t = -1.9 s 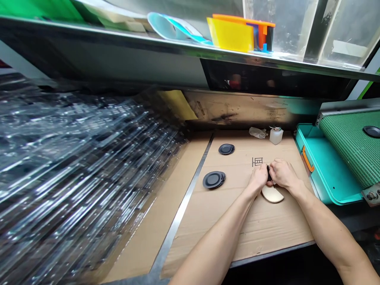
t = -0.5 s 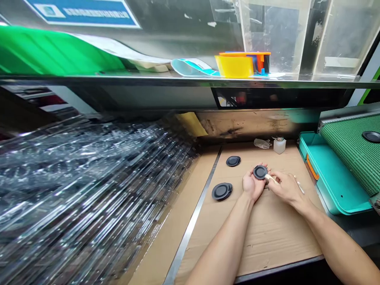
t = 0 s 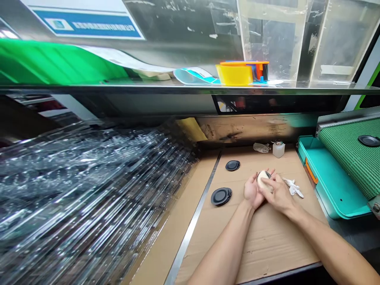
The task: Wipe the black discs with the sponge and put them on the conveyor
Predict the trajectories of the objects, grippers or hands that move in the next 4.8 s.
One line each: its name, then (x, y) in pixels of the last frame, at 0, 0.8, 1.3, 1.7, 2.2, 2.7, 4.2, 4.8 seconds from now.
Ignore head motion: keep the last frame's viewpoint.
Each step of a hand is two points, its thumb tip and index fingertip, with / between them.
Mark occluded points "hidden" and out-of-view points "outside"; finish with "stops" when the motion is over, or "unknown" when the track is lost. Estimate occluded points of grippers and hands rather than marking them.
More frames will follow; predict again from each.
black plastic disc: (266, 177) (261, 176) (260, 181) (260, 190) (254, 184) (233, 166) stops
black plastic disc: (369, 141) (369, 141) (369, 141) (369, 141) (369, 141) (369, 141) (322, 151) (267, 180)
cream half-round sponge: (263, 180) (272, 186) (270, 181) (271, 182) (269, 183) (268, 184) hidden (274, 175)
left hand: (260, 172)/(268, 169) (272, 181)/(254, 168) (259, 173)/(260, 178) (263, 186)/(261, 180) (258, 187)/(258, 178) (229, 173)/(237, 163) (322, 147)/(311, 146) (263, 172)/(269, 172)
right hand: (263, 188)/(261, 178) (269, 188)/(269, 184) (269, 188)/(268, 182) (269, 187)/(268, 180) (269, 188)/(267, 182) (268, 192)/(267, 186) (267, 193)/(265, 187) (272, 179)/(271, 171)

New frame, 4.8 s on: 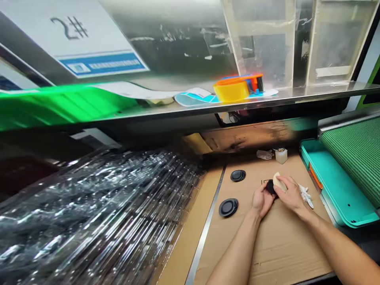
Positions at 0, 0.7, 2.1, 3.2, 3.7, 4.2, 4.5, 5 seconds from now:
black plastic disc: (271, 188) (266, 185) (269, 182) (268, 181) (269, 186) (265, 183) (262, 182) (269, 185)
cream half-round sponge: (278, 181) (270, 184) (271, 190) (274, 177) (273, 181) (275, 179) (273, 193) (285, 216)
small white cloth: (306, 196) (306, 196) (306, 196) (306, 196) (306, 196) (306, 196) (306, 196) (289, 188)
right hand: (277, 186)/(275, 178) (271, 189)/(268, 182) (270, 189)/(270, 183) (272, 184)/(275, 175) (272, 183)/(275, 174) (274, 181)/(277, 173) (274, 186)/(276, 184) (289, 181)/(289, 181)

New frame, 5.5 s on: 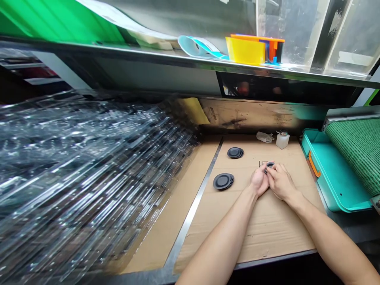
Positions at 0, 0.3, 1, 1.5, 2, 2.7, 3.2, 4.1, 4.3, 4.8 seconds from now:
black plastic disc: (270, 166) (270, 169) (266, 166) (262, 163) (260, 161) (274, 175) (271, 172) (265, 168) (262, 164) (261, 166)
left hand: (267, 163)/(273, 162) (264, 162)/(270, 161) (261, 161)/(267, 158) (256, 159)/(264, 154) (250, 156)/(266, 157) (271, 162)/(280, 174) (267, 158)/(278, 169) (260, 156)/(269, 162) (253, 155)/(259, 162) (252, 154)/(258, 160)
right hand: (271, 173)/(267, 171) (279, 172)/(275, 168) (271, 176)/(267, 172) (284, 169)/(282, 169) (283, 171)/(282, 170) (278, 168)/(276, 169) (280, 166)/(279, 168) (287, 165)/(286, 169) (288, 169)/(287, 172) (284, 171)/(283, 169)

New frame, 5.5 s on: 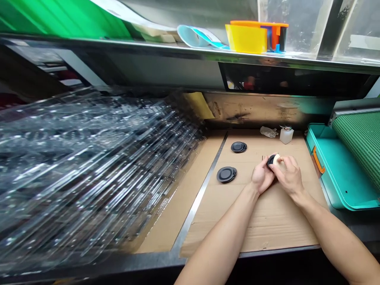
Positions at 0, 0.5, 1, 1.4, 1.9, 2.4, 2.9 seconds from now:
black plastic disc: (271, 161) (271, 162) (265, 161) (256, 158) (253, 155) (263, 157) (264, 157)
cream half-round sponge: (277, 160) (279, 157) (272, 169) (273, 173) (269, 178) (273, 179) (278, 180)
left hand: (266, 155)/(274, 153) (266, 156)/(274, 154) (259, 155)/(266, 154) (250, 155)/(257, 149) (243, 149)/(259, 149) (274, 160)/(257, 144) (274, 161)/(257, 144)
right hand: (273, 165)/(276, 163) (276, 164)/(277, 153) (273, 175)/(270, 168) (272, 178)/(272, 172) (268, 183)/(267, 175) (269, 182)/(267, 173) (270, 180)/(270, 174)

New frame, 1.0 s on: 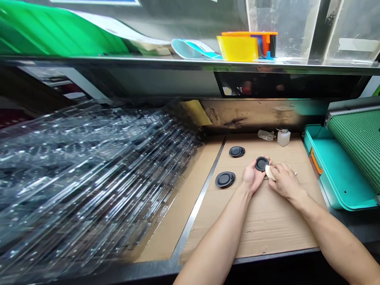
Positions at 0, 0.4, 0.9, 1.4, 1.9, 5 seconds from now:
black plastic disc: (262, 164) (253, 161) (250, 158) (260, 160) (261, 159) hidden
cream half-round sponge: (270, 172) (271, 176) (267, 181) (271, 181) (276, 182) (284, 174)
left hand: (256, 158)/(263, 157) (247, 158)/(253, 152) (239, 153)/(256, 152) (270, 162)/(253, 147) (271, 163)/(254, 147) (277, 262)/(277, 261)
right hand: (270, 177)/(268, 170) (270, 180)/(270, 175) (266, 186)/(265, 178) (266, 184)/(265, 176) (268, 183)/(267, 177) outside

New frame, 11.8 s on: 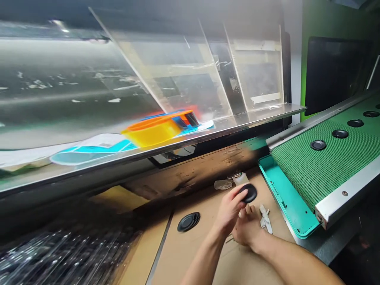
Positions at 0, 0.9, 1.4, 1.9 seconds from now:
black plastic disc: (248, 192) (219, 219) (214, 226) (214, 225)
cream half-round sponge: hidden (214, 230) (218, 218) (224, 226)
left hand: (248, 190)/(250, 185) (211, 215)/(221, 211) stops
right hand: (234, 226)/(234, 217) (215, 235)/(211, 222) (215, 233)/(213, 220) (222, 235)/(221, 217)

